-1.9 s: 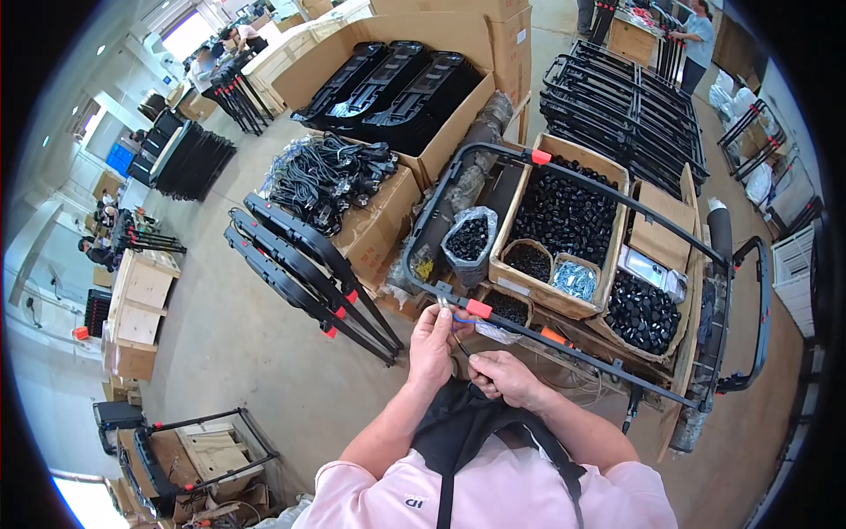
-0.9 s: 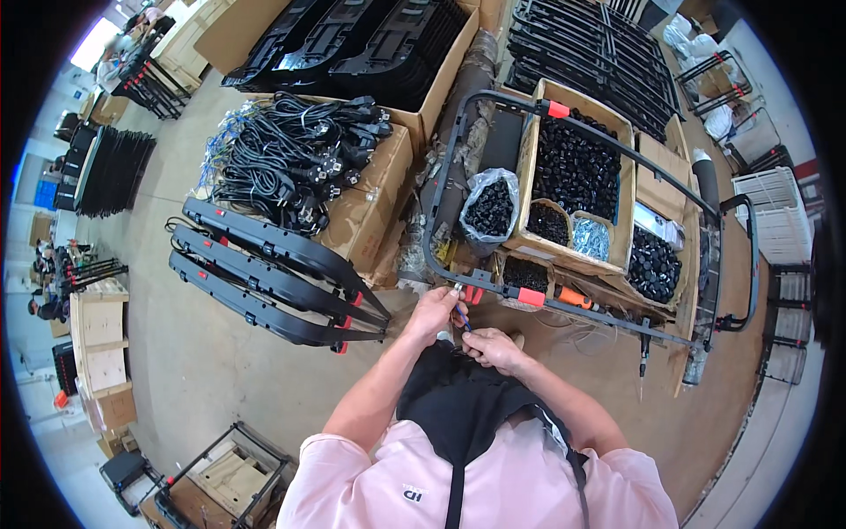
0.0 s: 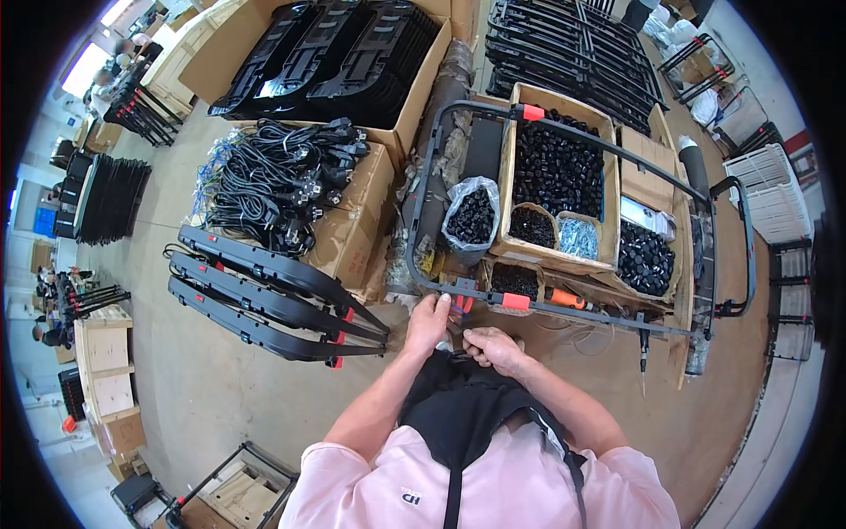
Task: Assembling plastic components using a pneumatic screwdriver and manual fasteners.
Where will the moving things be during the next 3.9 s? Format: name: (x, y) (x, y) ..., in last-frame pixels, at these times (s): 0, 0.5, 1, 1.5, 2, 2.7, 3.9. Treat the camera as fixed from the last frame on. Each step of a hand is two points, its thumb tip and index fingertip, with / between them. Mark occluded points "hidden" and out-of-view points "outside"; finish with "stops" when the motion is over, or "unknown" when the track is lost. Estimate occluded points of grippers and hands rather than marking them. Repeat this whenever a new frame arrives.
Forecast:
black power cord with colored wire ends: (459, 333) (456, 325) (453, 337) (434, 323) (441, 307) (435, 282) (440, 277)
left hand: (447, 297)/(452, 305) (419, 301)/(427, 299) (450, 355)/(452, 353) (424, 347)/(433, 350) (442, 326)/(445, 315) (438, 305)/(441, 304) (442, 298)/(447, 301)
right hand: (466, 332)/(467, 348) (457, 318)/(452, 330) (449, 311)/(445, 317) (458, 276)/(466, 277) (481, 216)/(472, 227) (438, 240)/(447, 247) (490, 203)/(489, 202)

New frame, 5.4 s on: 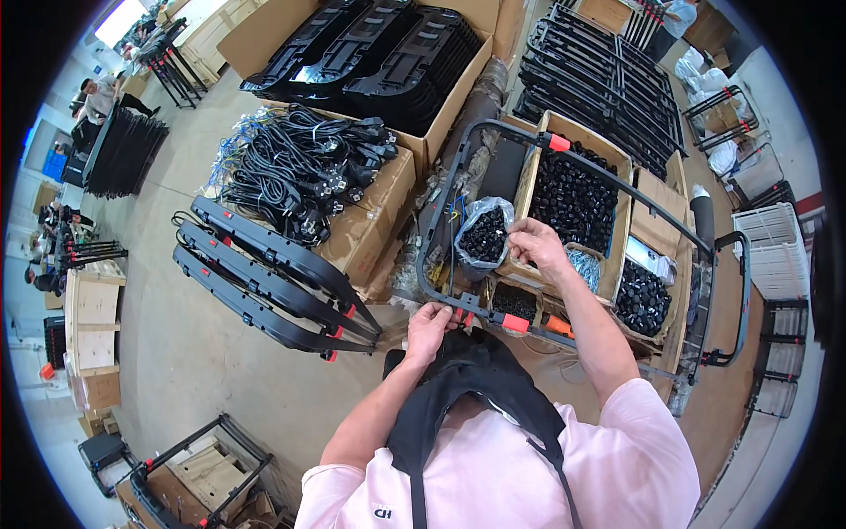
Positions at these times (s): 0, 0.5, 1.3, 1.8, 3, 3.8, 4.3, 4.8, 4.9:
black power cord with colored wire ends: (449, 288) (451, 294) (450, 299) (441, 314) (432, 319) (433, 320) (445, 322) (442, 321) (447, 316)
small black cord clip: (510, 237) (469, 346) (444, 319) (438, 314) (433, 319) (433, 320) (440, 329) (440, 325) (445, 321)
red-handled pliers: (465, 315) (465, 315) (465, 315) (465, 315) (465, 315) (462, 316) (460, 317) (468, 340) (468, 354)
left hand: (448, 308)/(451, 312) (447, 308)/(449, 312) (444, 314)/(447, 321) (443, 321)/(445, 323) (434, 323)/(438, 325) (434, 326)/(436, 327) (436, 333)/(438, 338) (439, 325)/(447, 331) (442, 322)/(451, 327)
right hand: (512, 236)/(509, 236) (475, 347)/(471, 344) (450, 316)/(441, 312) (442, 318)/(439, 311) (444, 319)/(438, 312) (440, 325)/(438, 318) (454, 319)/(464, 317) (461, 355)/(467, 361) (461, 366)/(472, 362)

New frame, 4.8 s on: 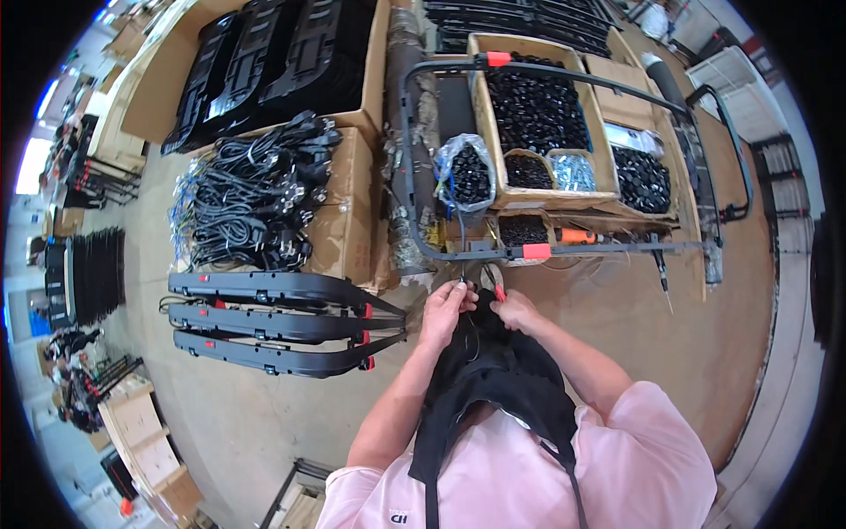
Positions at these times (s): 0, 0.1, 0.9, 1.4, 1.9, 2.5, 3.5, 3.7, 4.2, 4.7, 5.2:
black power cord with colored wire ends: (464, 278) (469, 271) (463, 264) (457, 247) (460, 269) (462, 270) (461, 303) (463, 301) (473, 281) (488, 276) (468, 266)
small black cord clip: (464, 283) (467, 276) (453, 267) hidden hidden hidden hidden hidden hidden hidden hidden
red-handled pliers: (497, 286) (504, 300) (485, 295) (486, 303) (477, 306) (477, 295) (482, 295) (487, 297) (487, 257) stops
black vented plastic cover: (246, 69) (246, 69) (246, 69) (246, 69) (246, 69) (246, 69) (246, 69) (246, 69) (246, 69) (246, 69) (266, 46)
left hand: (464, 283)/(474, 285) (465, 279)/(476, 280) (457, 273)/(464, 278) (453, 266)/(457, 270) (469, 226)/(452, 226) (473, 219)/(457, 223) (471, 218)/(456, 223) (471, 218)/(457, 225) (474, 220)/(459, 230) (459, 198)/(449, 195) (252, 101)/(248, 91)
right hand: (496, 303)/(504, 307) (501, 315)/(510, 306) (487, 315)/(486, 279) (482, 327)/(490, 274) (475, 322)/(478, 277) (461, 316)/(472, 275) (480, 316)/(484, 284) (489, 316)/(489, 295) (478, 274)/(482, 275) (489, 286)/(489, 287) (566, 306)/(565, 304)

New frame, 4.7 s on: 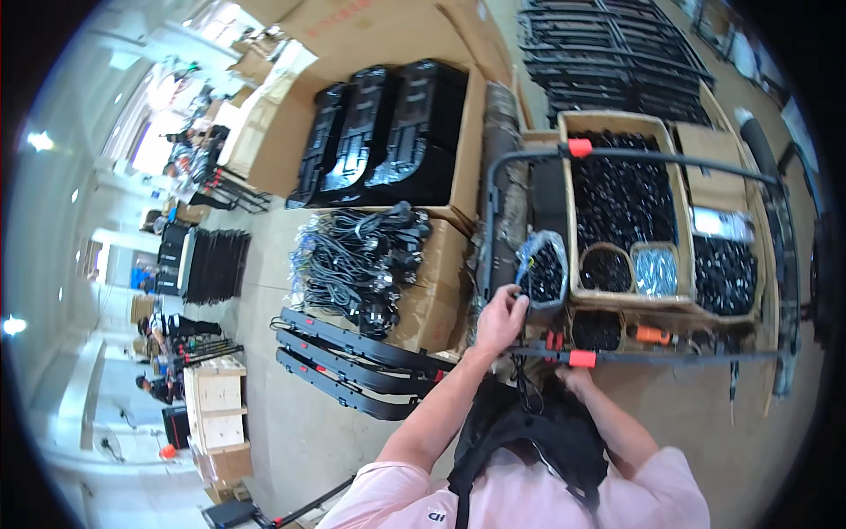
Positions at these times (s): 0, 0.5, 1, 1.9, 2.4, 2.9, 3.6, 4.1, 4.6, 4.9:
black power cord with colored wire ends: (524, 374) (508, 363) (508, 363) (508, 363) (508, 363) hidden hidden hidden hidden hidden
black vented plastic cover: (362, 126) (360, 128) (331, 117) (519, 251) (512, 253) (504, 240) stops
handful of black screws: hidden hidden hidden hidden hidden hidden hidden (581, 330) (600, 334) (606, 329)
orange pneumatic screwdriver: (653, 336) (653, 336) (653, 336) (653, 336) (653, 336) (653, 336) (653, 336) (660, 328) (671, 380) (689, 402)
left hand: (520, 297)/(513, 291) (350, 187)/(347, 177) (326, 161)/(326, 166) (500, 341)/(480, 317) (491, 342)/(473, 320) (599, 334)/(604, 327) (580, 343)/(589, 333) (597, 330)/(593, 334) (609, 325)/(609, 336) (616, 317)/(619, 329)
right hand: (556, 369)/(556, 371) (623, 399)/(623, 396) (586, 384)/(590, 372) (538, 274)/(544, 259) (537, 281)/(544, 266) (666, 371)/(657, 372) (626, 337)/(620, 343) (642, 325)/(640, 332) (654, 374)/(654, 364) (665, 400)/(679, 383)

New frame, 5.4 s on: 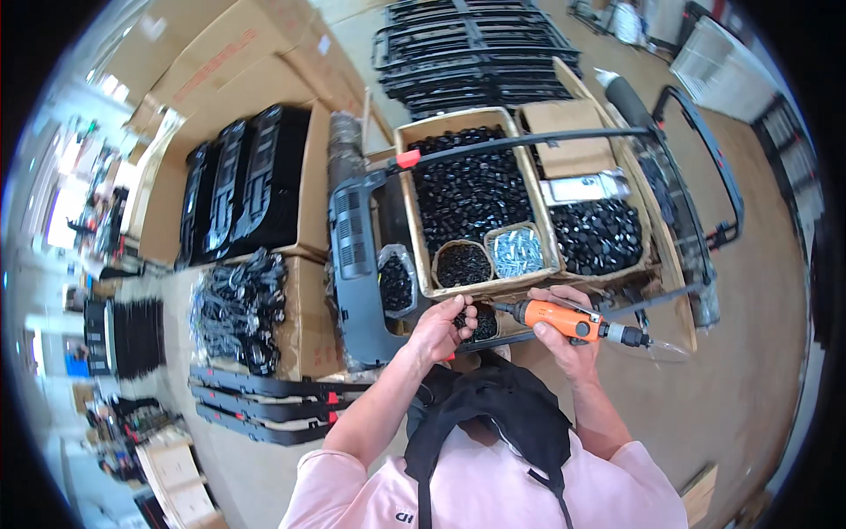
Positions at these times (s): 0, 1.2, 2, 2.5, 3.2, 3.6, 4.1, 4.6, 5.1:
handful of black screws: (461, 320) (393, 309) (388, 313) (391, 307) (394, 318) (412, 341) (436, 364) hidden hidden
orange pneumatic screwdriver: (566, 320) (369, 284) (305, 257) (301, 259) (316, 275) (396, 324) (441, 359) (428, 360) (410, 374)
left hand: (458, 297)/(468, 300) (371, 294)/(388, 289) (374, 298)/(386, 291) (382, 295)/(392, 285) (379, 298)/(389, 292) (393, 319)/(405, 320) (416, 347)/(430, 343) (385, 343)/(395, 334) (399, 338)/(409, 330)
right hand: (536, 328)/(554, 290) (390, 289)/(393, 251) (329, 267)/(328, 239) (329, 270)/(323, 251) (343, 281)/(337, 247) (418, 330)/(413, 292) (455, 361)/(444, 326) (441, 362)/(438, 324) (426, 372)/(420, 340)

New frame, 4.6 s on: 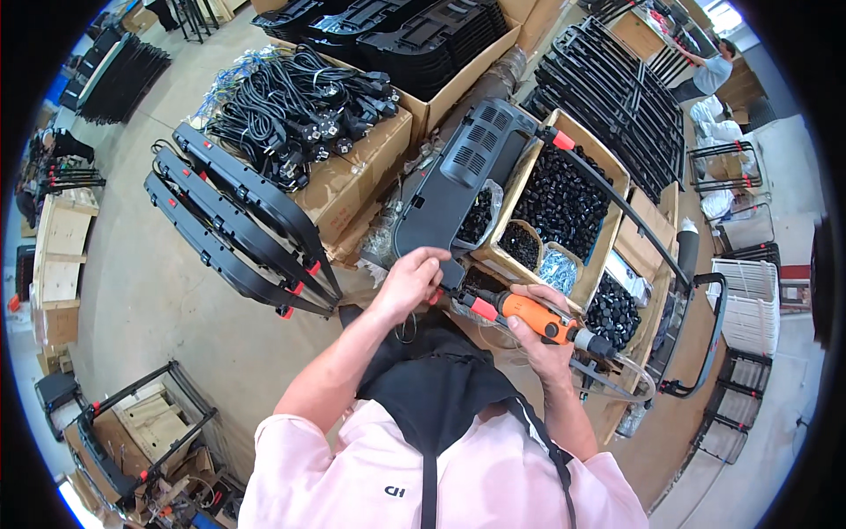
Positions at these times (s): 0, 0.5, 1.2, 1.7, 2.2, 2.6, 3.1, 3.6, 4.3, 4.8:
handful of black screws: hidden hidden (413, 294) (420, 311) (424, 307) (427, 303) (419, 311) (416, 314) (407, 301) (412, 273)
orange pneumatic screwdriver: (542, 319) (512, 320) (489, 309) (498, 308) (493, 310) (482, 300) (450, 293) (447, 290) (471, 280) (477, 263)
left hand: (435, 260)/(448, 259) (445, 264)/(453, 263) (427, 269)/(436, 272) (419, 281)/(433, 290) (424, 280)/(437, 286) (421, 275)/(440, 284) (413, 286)/(429, 292) (418, 287)/(432, 298) (407, 267)/(418, 279) (411, 246)/(424, 250)
right hand: (510, 322)/(531, 289) (484, 320)/(500, 289) (463, 314)/(469, 287) (465, 314)/(481, 276) (461, 317)/(475, 281) (452, 306)/(461, 271) (429, 298)/(429, 269) (426, 295)/(426, 269) (437, 286)/(446, 251) (444, 272)/(458, 232)

